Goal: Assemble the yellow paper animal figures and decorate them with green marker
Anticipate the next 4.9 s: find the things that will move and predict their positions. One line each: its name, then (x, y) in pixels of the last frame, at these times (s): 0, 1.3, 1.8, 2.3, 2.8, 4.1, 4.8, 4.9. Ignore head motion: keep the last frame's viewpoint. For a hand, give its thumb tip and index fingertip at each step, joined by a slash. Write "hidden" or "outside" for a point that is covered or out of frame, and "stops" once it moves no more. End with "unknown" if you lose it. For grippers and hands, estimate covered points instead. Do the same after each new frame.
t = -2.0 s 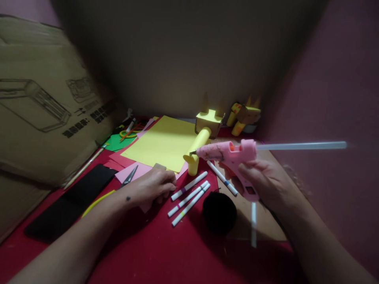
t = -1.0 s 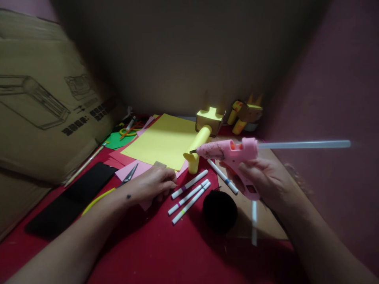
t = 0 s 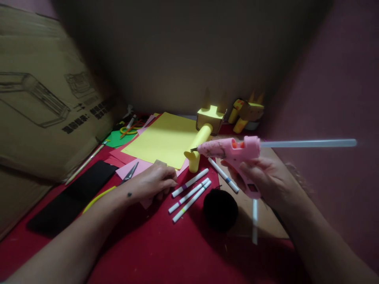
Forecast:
pink hot glue gun: (235, 152) (280, 164) (277, 188) (280, 184) (285, 178) stops
black yarn tail: hidden hidden (165, 173) (185, 151) hidden hidden (190, 155) (190, 156)
left hand: (177, 183)/(172, 189) (176, 182)/(172, 183) (173, 159)/(172, 158) (183, 154)/(184, 155) (187, 152)/(190, 149) (191, 158)/(193, 151) (185, 152)/(193, 147) (185, 151)/(193, 147)
right hand: (234, 161)/(240, 181) (279, 178)/(269, 169) (286, 201)/(279, 188) (209, 142)/(211, 150) (194, 132)/(200, 138) (195, 134)/(199, 135) stops

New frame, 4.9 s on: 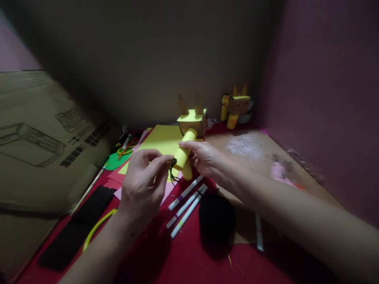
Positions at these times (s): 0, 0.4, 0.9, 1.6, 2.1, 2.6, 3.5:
left hand: (167, 164)/(174, 159) (159, 160)/(168, 153) (161, 163)/(171, 162) (160, 166)/(168, 152) (170, 173)/(168, 156) (181, 180)/(164, 156) (178, 185)/(171, 162)
right hand: (177, 144)/(182, 144) (176, 146)/(180, 143) (176, 144)/(178, 144) (176, 143)/(181, 144) (178, 144)/(183, 143) (176, 140)/(181, 143) (196, 137)/(195, 145)

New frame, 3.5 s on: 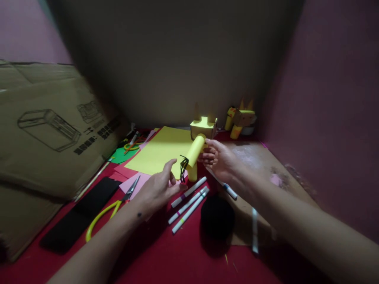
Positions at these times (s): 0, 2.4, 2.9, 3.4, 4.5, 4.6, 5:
yellow paper animal with green-edged ears: (198, 145) (186, 135) (184, 140) hidden (182, 140) stops
black yarn tail: (184, 166) (151, 141) (154, 144) hidden (150, 144) stops
left hand: (183, 183)/(177, 162) (168, 157)/(166, 153) (168, 153)/(166, 151) (144, 144)/(140, 142) (134, 145)/(125, 139) (135, 145)/(125, 139) (163, 158)/(165, 154)
right hand: (204, 141)/(204, 148) (199, 141)/(198, 139) unknown

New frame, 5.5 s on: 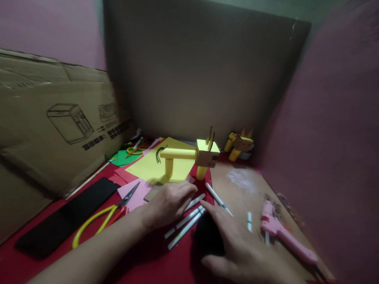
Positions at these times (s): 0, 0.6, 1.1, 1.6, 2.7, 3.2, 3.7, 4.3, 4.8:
black yarn ball: (208, 233) (208, 233) (208, 233) (204, 235) (166, 183) (153, 154) (147, 142) stops
small brown cardboard piece: (152, 194) (152, 194) (152, 194) (152, 194) (152, 194) (152, 194) (152, 194) (161, 191) hidden
left hand: (193, 195)/(198, 196) (192, 195)/(196, 198) (195, 197)/(197, 201) (181, 177)/(185, 179) (169, 187)/(178, 167) unknown
right hand: (208, 264)/(198, 203) (196, 280)/(193, 205) (193, 262)/(195, 208) (195, 270)/(198, 204) (207, 240)/(217, 197) (200, 243)/(193, 231) (202, 248)/(194, 247) (199, 253)/(191, 256) (200, 255)/(198, 264)

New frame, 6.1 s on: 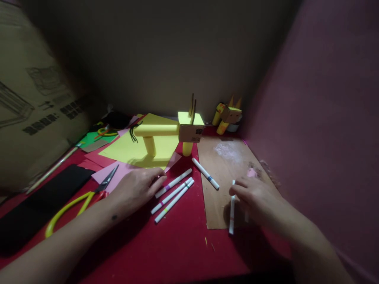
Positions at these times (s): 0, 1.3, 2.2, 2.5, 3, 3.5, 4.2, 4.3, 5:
green marker with white barrel and lime band: (174, 203) (170, 219) (207, 205) (210, 206) (213, 223) (235, 179) (225, 177) (227, 176) (237, 165)
white marker cap: (191, 183) hidden (175, 199) (175, 207) (171, 227) (166, 188) (158, 170) (162, 173) hidden
left hand: (163, 177)/(163, 182) (163, 175)/(164, 176) (179, 199)/(178, 202) (176, 209)/(167, 223) (178, 245)/(161, 254) (171, 193)/(177, 203) (166, 170)/(174, 174) (166, 168)/(173, 170) (177, 160)/(174, 160)
right hand: (241, 195)/(234, 202) (181, 204)/(179, 208) (181, 199)/(185, 204) (180, 205)/(188, 207) (178, 234)/(185, 232) (210, 175)/(210, 174) (205, 169)/(203, 171) (206, 168)/(205, 171) (222, 151)/(214, 156)

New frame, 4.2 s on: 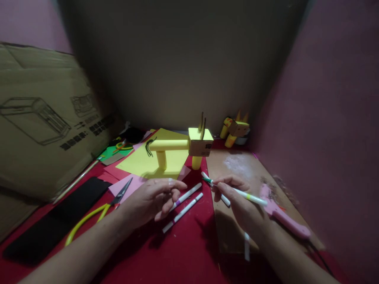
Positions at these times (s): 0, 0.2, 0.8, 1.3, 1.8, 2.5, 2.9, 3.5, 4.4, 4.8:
yellow paper animal with green-edged ears: (182, 144) (182, 144) (182, 144) (181, 144) (181, 143) (181, 141) (179, 150) (183, 158) (176, 137) (169, 151)
green marker with white barrel and lime band: (238, 192) (240, 192) (250, 181) (250, 181) (253, 179) (254, 177) (247, 175) (239, 181) (253, 203) (236, 234)
left hand: (179, 184)/(186, 188) (178, 181)/(185, 184) (188, 173)/(185, 174) unknown
right hand: (217, 184)/(214, 186) (218, 182)/(216, 186) (234, 165)/(225, 171) (235, 165)/(224, 171) (242, 162)/(227, 168) (241, 161)/(231, 164) (232, 167)/(229, 163) (222, 175)/(220, 172) (221, 188)/(220, 184) (198, 203)/(198, 199)

